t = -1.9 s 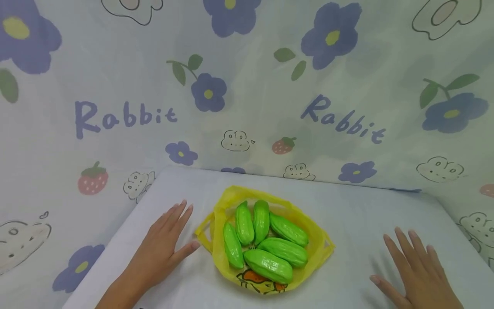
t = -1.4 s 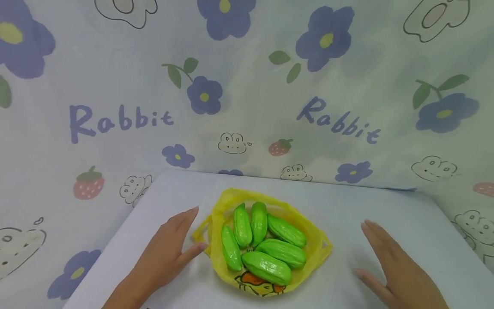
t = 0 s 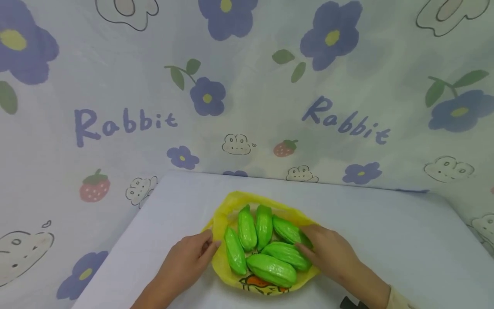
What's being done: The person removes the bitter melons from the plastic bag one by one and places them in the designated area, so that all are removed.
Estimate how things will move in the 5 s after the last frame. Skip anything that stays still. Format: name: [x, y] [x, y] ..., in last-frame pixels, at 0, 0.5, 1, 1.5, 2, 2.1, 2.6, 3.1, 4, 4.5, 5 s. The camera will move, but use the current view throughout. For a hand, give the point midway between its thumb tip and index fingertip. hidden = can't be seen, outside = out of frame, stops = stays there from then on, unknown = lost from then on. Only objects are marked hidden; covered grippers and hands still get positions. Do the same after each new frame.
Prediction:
green bitter melon: [291, 232] [290, 231] [290, 230] [292, 229] [303, 232] [306, 232] [339, 229] [351, 231] [353, 244] stops
right hand: [290, 242] [289, 243] [289, 243] [294, 240] [307, 245] [311, 246] [343, 246] [352, 245] [353, 254] stops

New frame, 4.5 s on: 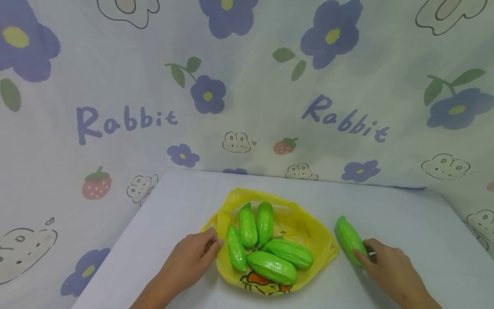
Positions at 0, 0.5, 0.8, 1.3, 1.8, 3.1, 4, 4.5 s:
green bitter melon: [289, 252] [289, 252] [289, 252] [289, 252] [289, 252] [289, 251] [296, 245] [308, 236]
right hand: [350, 253] [351, 251] [352, 245] [335, 246] [302, 248] [293, 258] [302, 253] [314, 247]

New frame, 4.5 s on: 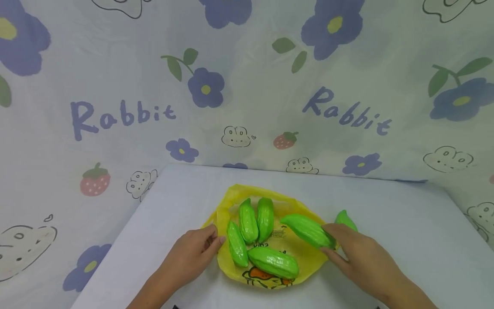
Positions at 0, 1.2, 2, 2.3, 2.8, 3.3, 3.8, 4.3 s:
green bitter melon: [309, 232] [349, 225] [368, 226] [369, 229] stops
right hand: [315, 242] [354, 242] [372, 240] [372, 243] [369, 248] [371, 244] [365, 235] [340, 232]

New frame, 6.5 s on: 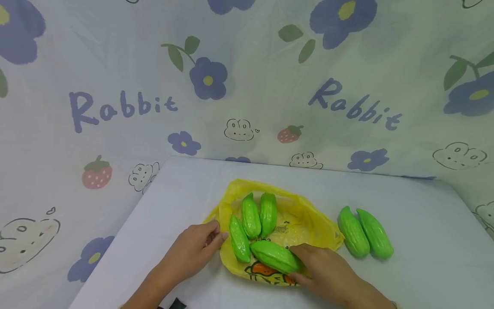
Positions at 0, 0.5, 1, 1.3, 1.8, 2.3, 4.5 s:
green bitter melon: [276, 257] [276, 257] [279, 256] [283, 253] [291, 251] [299, 247] [370, 224]
right hand: [280, 268] [281, 269] [286, 267] [290, 264] [298, 263] [305, 260] [377, 242]

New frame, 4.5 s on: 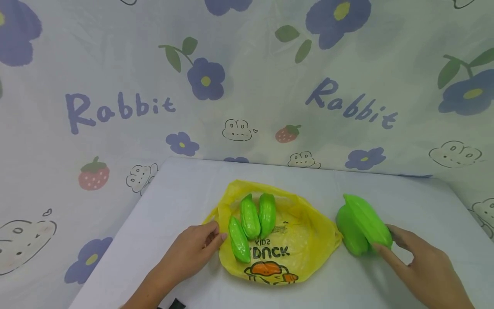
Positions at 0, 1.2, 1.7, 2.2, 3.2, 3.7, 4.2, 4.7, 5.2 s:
green bitter melon: [368, 221] [394, 220] [393, 227] [392, 230] stops
right hand: [375, 240] [401, 237] [399, 241] [398, 246] [394, 237] [371, 230] [329, 233] [284, 235] [266, 227]

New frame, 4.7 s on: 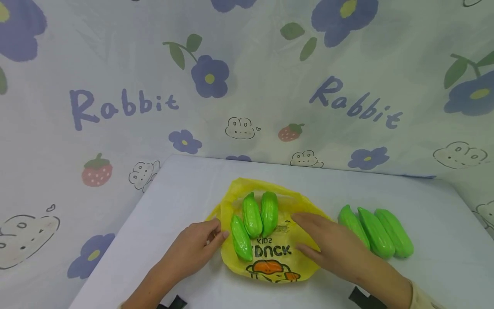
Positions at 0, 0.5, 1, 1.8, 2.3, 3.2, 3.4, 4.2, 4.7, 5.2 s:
green bitter melon: [269, 213] [269, 213] [267, 213] [270, 217] [273, 220] [275, 229] [274, 229] [280, 230] [290, 230] [305, 230]
right hand: [287, 234] [268, 226] [261, 218] [264, 218] [266, 220] [269, 229] [269, 231] [276, 233] [287, 234] [302, 234]

